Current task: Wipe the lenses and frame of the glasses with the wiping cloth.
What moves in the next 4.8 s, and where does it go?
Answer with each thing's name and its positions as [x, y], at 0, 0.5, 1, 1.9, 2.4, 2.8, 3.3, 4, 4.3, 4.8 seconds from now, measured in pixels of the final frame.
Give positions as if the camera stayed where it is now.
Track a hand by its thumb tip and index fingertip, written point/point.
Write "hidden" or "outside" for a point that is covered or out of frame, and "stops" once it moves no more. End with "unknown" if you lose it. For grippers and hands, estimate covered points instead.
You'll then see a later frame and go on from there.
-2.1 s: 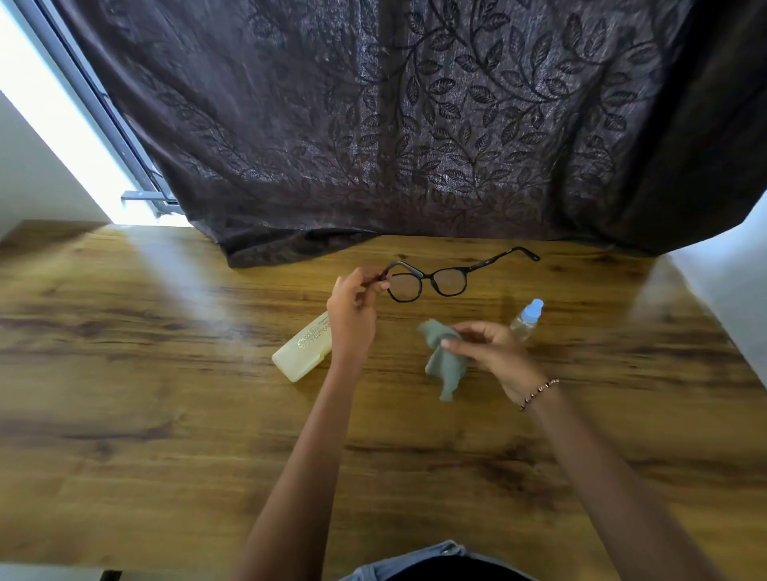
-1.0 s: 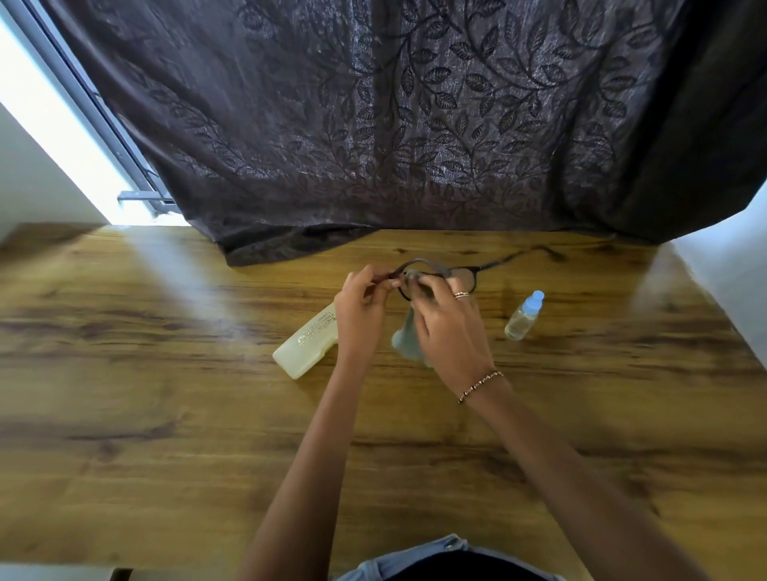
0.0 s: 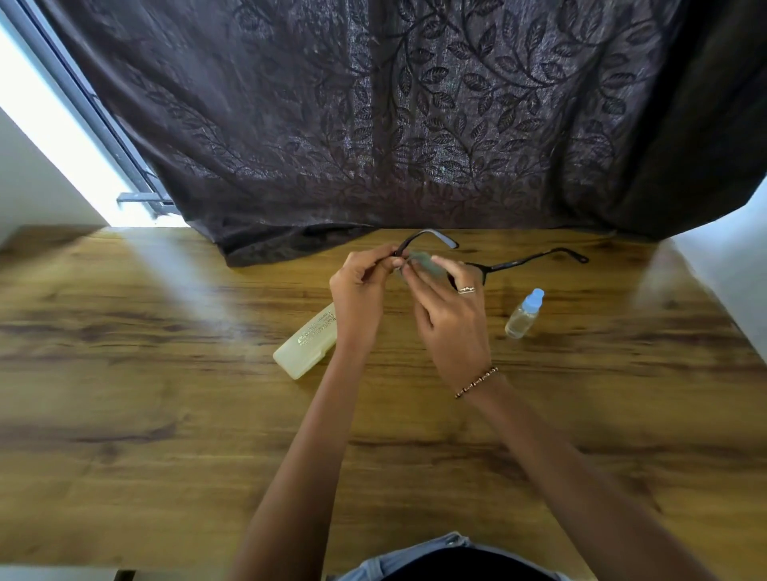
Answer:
black-framed glasses: [434, 266] [436, 263] [436, 252] [433, 258] [424, 278] [414, 279] [418, 286] [426, 289] [437, 296] [420, 290]
grey-green wiping cloth: [424, 266] [419, 277] [416, 263] [418, 280] [412, 306] [419, 322] [451, 279] [445, 283] [451, 285] [450, 293]
left hand: [392, 261]/[393, 248] [388, 258]/[387, 243] [385, 260]/[387, 244] [382, 266]/[381, 251] [416, 260]/[415, 277] [416, 271]/[416, 283] [411, 275]/[418, 286] [420, 279]/[423, 295] [431, 283]/[433, 295] [416, 279]/[420, 292]
right hand: [419, 287]/[411, 264] [417, 281]/[419, 264] [408, 282]/[409, 255] [421, 278]/[416, 266] [417, 306]/[409, 289] [429, 304]/[418, 294] [450, 280]/[458, 259] [456, 284]/[451, 274] [460, 275]/[453, 262] [462, 290]/[456, 279]

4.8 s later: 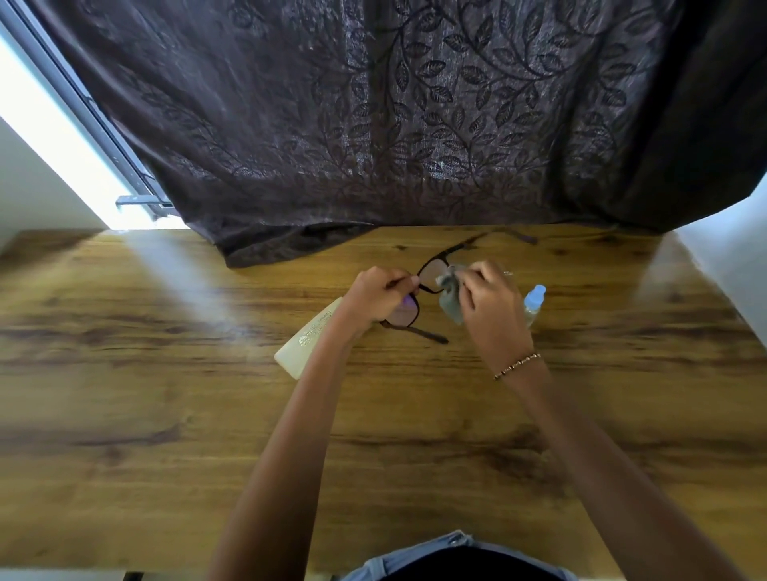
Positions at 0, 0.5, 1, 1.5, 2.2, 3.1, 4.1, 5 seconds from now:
black-framed glasses: [421, 289] [431, 290] [428, 288] [431, 294] [429, 294] [397, 294] [400, 291] [401, 298]
grey-green wiping cloth: [451, 291] [455, 278] [448, 290] [447, 275] [447, 284] [405, 345] [432, 291] [423, 304]
left hand: [416, 277]/[420, 291] [422, 279]/[428, 292] [421, 277]/[425, 291] [421, 283]/[425, 295] [419, 281]/[423, 293] [396, 285]/[397, 296] [414, 292]/[410, 280] [401, 289]/[403, 292]
right hand: [463, 287]/[456, 277] [462, 268]/[460, 259] [455, 293]/[450, 283] [455, 282]/[448, 273] [456, 287]/[448, 274] [407, 350]/[404, 327] [444, 279]/[434, 265] [425, 294]/[415, 278]

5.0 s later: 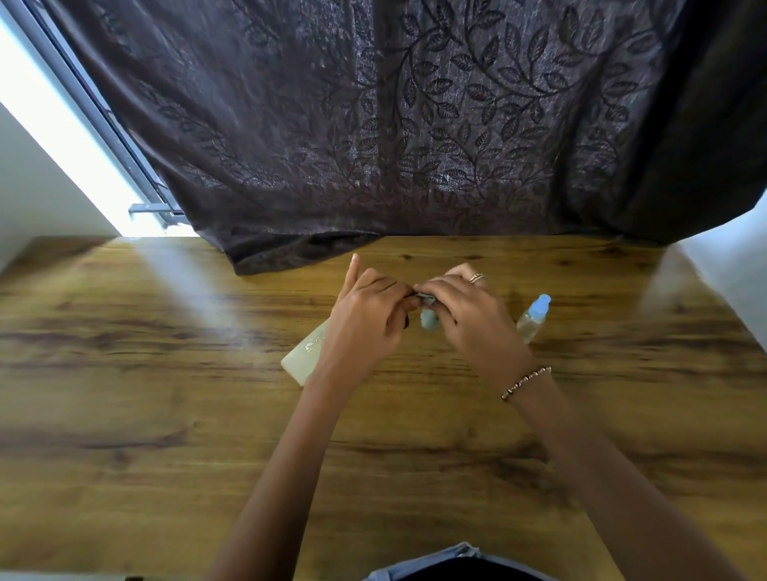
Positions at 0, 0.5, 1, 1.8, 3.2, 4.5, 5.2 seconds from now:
black-framed glasses: [407, 305] [406, 304] [402, 304] [368, 290] [408, 290] [403, 304] [407, 296]
grey-green wiping cloth: [429, 311] [430, 302] [428, 296] [468, 306] [436, 306] [435, 304] [436, 290]
left hand: [408, 297]/[410, 300] [411, 290]/[408, 297] [406, 289]/[404, 296] [364, 277]/[364, 283] [417, 303]/[416, 294] [403, 299]/[400, 294] [408, 283]/[407, 275]
right hand: [432, 302]/[422, 286] [437, 299]/[424, 284] [430, 296]/[420, 286] [460, 288]/[458, 280] [429, 280]/[436, 269] [447, 303]/[425, 287] [445, 278]/[430, 270]

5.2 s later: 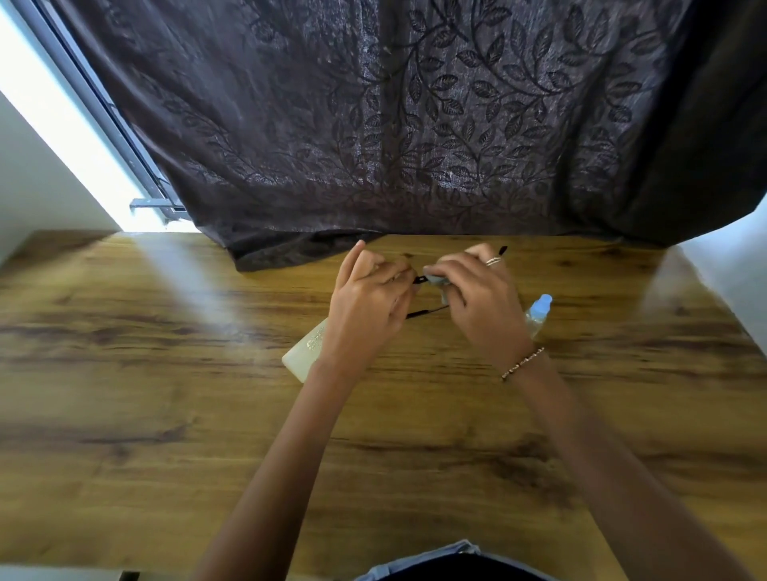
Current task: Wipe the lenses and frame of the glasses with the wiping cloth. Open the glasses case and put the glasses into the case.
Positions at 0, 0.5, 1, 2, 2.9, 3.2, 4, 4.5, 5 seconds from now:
black-framed glasses: [410, 294] [404, 294] [374, 306] [396, 318] [416, 332] [421, 333] [403, 355] [394, 368] [394, 369]
grey-green wiping cloth: [440, 287] [429, 293] [471, 288] [476, 364] stops
left hand: [411, 281]/[410, 273] [409, 280]/[408, 273] [379, 283]/[379, 279] [358, 291]/[355, 297] [373, 304]/[374, 303] [378, 311]/[381, 309] [359, 352]/[363, 352] [353, 357]/[350, 369] [322, 382]/[275, 357]
right hand: [448, 276]/[433, 268] [432, 277]/[418, 269] [467, 272]/[457, 271] [462, 298]/[464, 303] [442, 324]/[435, 321] [446, 323]/[441, 320] [434, 336]/[434, 335] [425, 346]/[428, 346] [383, 325]/[379, 316]

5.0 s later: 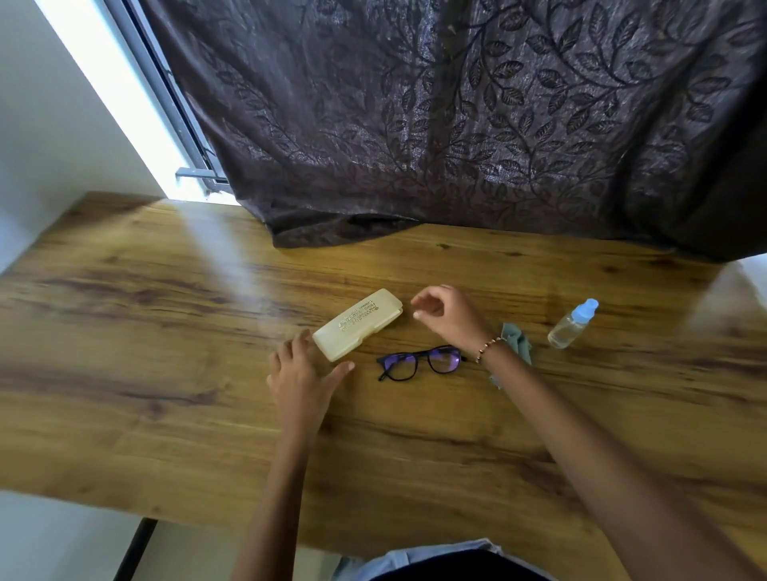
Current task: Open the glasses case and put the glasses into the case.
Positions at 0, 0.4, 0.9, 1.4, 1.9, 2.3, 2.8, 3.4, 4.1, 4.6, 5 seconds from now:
black-framed glasses: [422, 358] [422, 358] [422, 358] [422, 358] [422, 358] [421, 358] [425, 315] [411, 307] stops
pale yellow glasses case: [357, 323] [389, 311] [413, 304] [407, 300] [405, 294] stops
left hand: [350, 364]/[307, 334] [370, 340]/[344, 309] [387, 328]/[365, 294] [384, 328]/[366, 297] stops
right hand: [417, 313]/[413, 304] [428, 322]/[418, 283] [440, 324]/[445, 293] [441, 289]/[444, 295] [443, 277]/[459, 283] [454, 345]/[447, 344] [464, 314]/[458, 310] [447, 298]/[443, 297] [442, 306]/[442, 302] [419, 318]/[427, 295] [422, 321]/[425, 298]

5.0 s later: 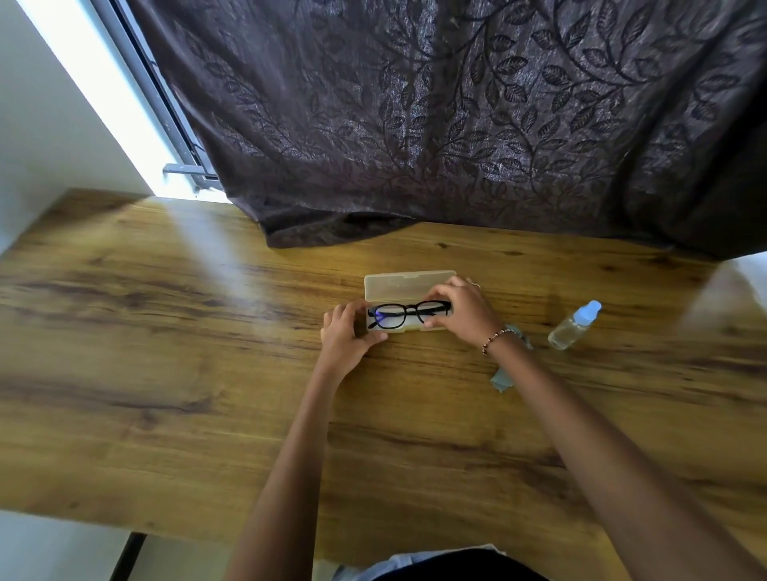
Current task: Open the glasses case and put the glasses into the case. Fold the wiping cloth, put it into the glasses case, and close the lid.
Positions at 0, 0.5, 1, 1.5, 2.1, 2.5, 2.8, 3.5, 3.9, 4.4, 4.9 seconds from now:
grey-green wiping cloth: [506, 368] [506, 368] [506, 368] [506, 368] [518, 361] [491, 328] [493, 337] [520, 349] [496, 320] [490, 297] [478, 307]
pale yellow glasses case: [410, 301] [411, 298] [413, 295] [414, 291] [444, 299] stops
left hand: [386, 330]/[368, 301] [385, 325]/[365, 297] [388, 321]/[364, 296] [386, 318]/[365, 295] [420, 327]/[421, 316] [477, 335]/[464, 308] [466, 302]/[476, 304] [475, 295]/[476, 276] [439, 283]/[446, 266] [416, 255]/[415, 245] [451, 257]/[453, 249]
right hand: [422, 324]/[424, 299] [428, 328]/[441, 289] [429, 323]/[443, 285] [431, 322]/[442, 289] [502, 330]/[521, 335] [494, 322]/[492, 313] [492, 307]/[479, 305] [490, 281]/[485, 282] [512, 317]/[515, 303] [521, 282]/[526, 269] [463, 251]/[468, 238]

